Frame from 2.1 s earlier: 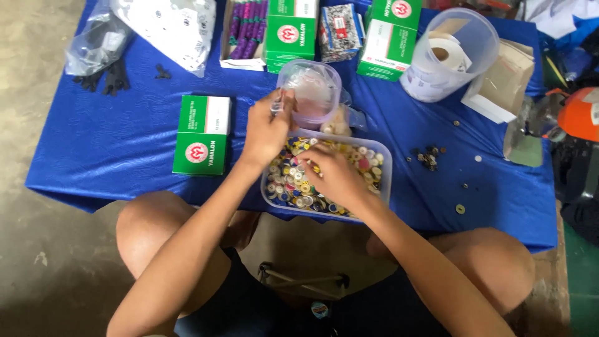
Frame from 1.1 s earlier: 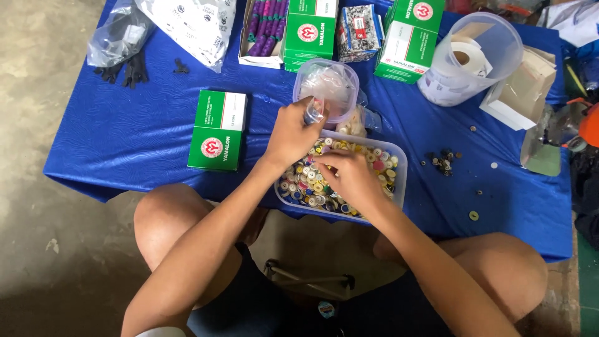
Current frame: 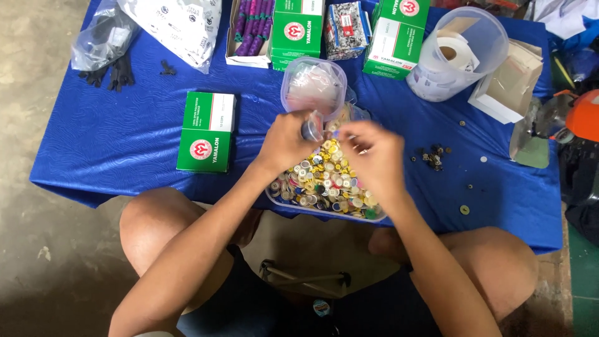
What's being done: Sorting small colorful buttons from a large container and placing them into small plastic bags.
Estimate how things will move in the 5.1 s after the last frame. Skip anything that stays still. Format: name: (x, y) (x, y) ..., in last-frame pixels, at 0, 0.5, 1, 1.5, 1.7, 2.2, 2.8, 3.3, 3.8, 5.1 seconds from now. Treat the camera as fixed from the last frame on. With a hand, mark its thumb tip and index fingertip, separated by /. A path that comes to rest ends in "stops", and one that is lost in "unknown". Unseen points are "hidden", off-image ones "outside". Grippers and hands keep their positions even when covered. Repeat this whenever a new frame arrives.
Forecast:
small clear bag of blue buttons: (313, 128) (314, 131) (304, 119) (308, 119) (309, 121) (311, 121) (312, 131) (320, 141) (315, 137) (322, 165)
small blue button: hidden hidden hidden hidden hidden hidden (328, 144) (336, 139) (344, 135) hidden
left hand: (324, 137)/(321, 134) (329, 139)/(328, 135) (319, 122)/(310, 129) (319, 125)/(316, 128) (319, 126)/(316, 128) (319, 127)/(316, 126) (325, 136)/(323, 143) (331, 145)/(326, 148) (325, 144)/(327, 136) (320, 174)/(323, 162)
right hand: (341, 137)/(339, 129) (343, 134)/(334, 122) (302, 192)/(302, 193) (292, 189)/(296, 190) (292, 186)/(297, 190) (296, 185)/(289, 186) (333, 150)/(330, 141) (337, 143)/(333, 139) (346, 137)/(345, 126) (347, 169)/(344, 170)

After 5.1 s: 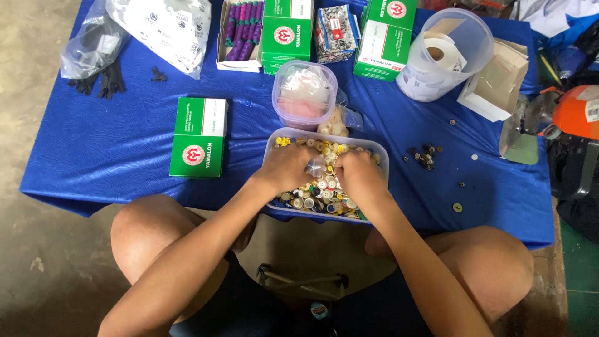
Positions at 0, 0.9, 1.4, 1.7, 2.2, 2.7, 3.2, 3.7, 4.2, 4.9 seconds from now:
small clear bag of blue buttons: (315, 168) (301, 178) (301, 162) (299, 161) (299, 155) (304, 163) (302, 163) (300, 162) (306, 145) (306, 137)
left hand: (314, 176)/(316, 164) (289, 188)/(290, 176) (289, 164)/(287, 159) (284, 164)/(284, 159) (287, 163)/(287, 155) (296, 174)/(292, 162) (290, 169)/(287, 160) (293, 168)/(291, 160) (317, 155)/(316, 148) (317, 149)/(320, 135)
right hand: (341, 171)/(337, 172) (314, 196)/(303, 193) (314, 182)/(304, 175) (300, 177)/(295, 176) (295, 172)/(301, 172) (319, 176)/(311, 175) (301, 183)/(304, 175) (300, 178)/(301, 178) (323, 156)/(319, 151) (327, 151)/(320, 141)

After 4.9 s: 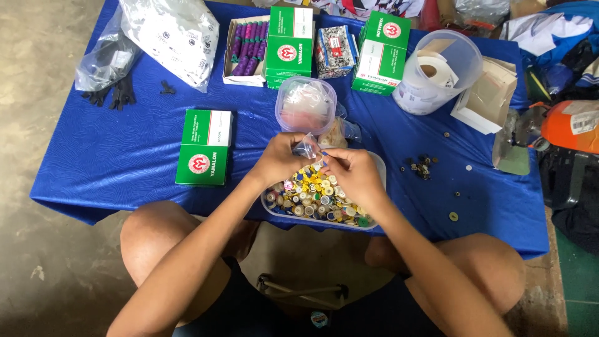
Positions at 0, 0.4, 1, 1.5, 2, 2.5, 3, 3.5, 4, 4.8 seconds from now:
small clear bag of blue buttons: (307, 148) (316, 159) (315, 158) (313, 154) (311, 147) (311, 147) (312, 151) (318, 163) (320, 163) (311, 159)
left hand: (317, 159)/(320, 146) (326, 169)/(327, 159) (325, 167)/(330, 161) (324, 162)/(328, 154) (326, 155)/(329, 149) (326, 158)/(329, 149) (326, 159)/(326, 151) (333, 174)/(326, 168) (339, 175)/(329, 165) (323, 164)/(323, 160)
right hand: (327, 161)/(320, 151) (338, 170)/(332, 162) (337, 164)/(332, 153) (332, 161)/(329, 151) (335, 162)/(332, 152) (334, 158)/(332, 148) (333, 165)/(332, 153) (334, 159)/(330, 152) (326, 168)/(324, 163) (322, 196)/(318, 179)

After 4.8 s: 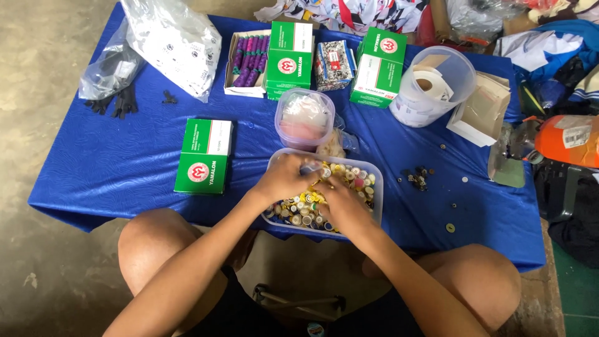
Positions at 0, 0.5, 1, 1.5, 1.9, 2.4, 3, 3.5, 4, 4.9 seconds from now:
small clear bag of blue buttons: (310, 168) (308, 176) (313, 170) (313, 175) (306, 164) (302, 182) (303, 177) (303, 175) (304, 160) (304, 157)
left hand: (321, 174)/(322, 170) (312, 182)/(314, 178) (324, 175)/(321, 181) (327, 143)/(323, 182) (332, 169)/(320, 169) (297, 192)/(299, 179) (295, 181)/(297, 171) (300, 183)/(303, 171) (316, 165)/(322, 157) (323, 165)/(321, 160)
right hand: (320, 205)/(316, 187) (329, 187)/(321, 183) (339, 185)/(332, 182) (334, 165)/(332, 161) (339, 173)/(334, 171) (323, 188)/(319, 185) (311, 188)/(310, 181) (309, 186)/(308, 185) (325, 170)/(327, 164) (322, 170)/(327, 158)

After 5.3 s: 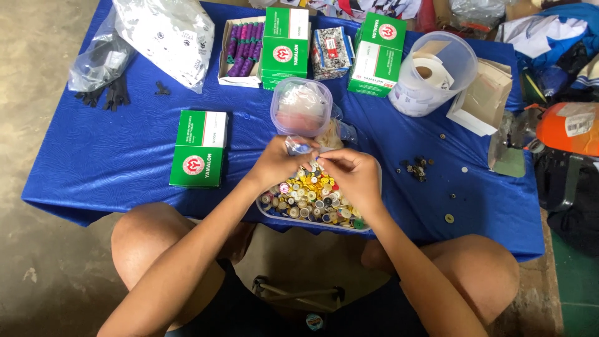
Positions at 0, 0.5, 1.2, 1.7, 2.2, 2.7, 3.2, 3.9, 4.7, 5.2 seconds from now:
small clear bag of blue buttons: (299, 146) (306, 156) (304, 155) (292, 147) (296, 149) (301, 151) (301, 150) (303, 149) (315, 162) (344, 135)
left hand: (315, 156)/(318, 147) (327, 162)/(328, 153) (323, 154)/(326, 162) (311, 158)/(305, 150) (285, 170)/(285, 168) (312, 158)/(311, 153) (320, 157)/(323, 150) (323, 154)/(323, 147) (331, 172)/(332, 157) (329, 152)/(324, 136)
right hand: (320, 162)/(319, 153) (333, 153)/(326, 145) (335, 151)/(328, 138) (302, 180)/(295, 176) (300, 185)/(301, 181) (320, 166)/(317, 156) (326, 164)/(322, 154) (326, 159)/(327, 150) (321, 167)/(321, 166) (353, 139)/(356, 137)

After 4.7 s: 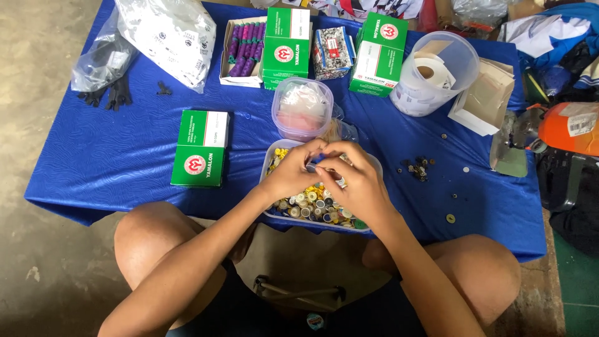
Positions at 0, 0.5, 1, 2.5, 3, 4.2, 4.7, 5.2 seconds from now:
small clear bag of blue buttons: (315, 162) (344, 136) stops
small clear plastic bag: hidden hidden hidden (324, 167) (320, 172) (330, 175) (324, 162) (322, 152)
left hand: (331, 172)/(332, 158) (330, 153)/(324, 136) (303, 140)/(304, 136) (329, 156)/(338, 117) (328, 148)/(343, 117) (334, 191)/(332, 168) (339, 174)/(341, 162) (335, 162)/(336, 147)
right hand: (322, 167)/(321, 166) (353, 139)/(357, 137) (346, 141)/(350, 141) (341, 161)/(336, 154) (333, 173)/(333, 162) (343, 193)/(344, 179) (346, 174)/(336, 161) (343, 165)/(334, 155)

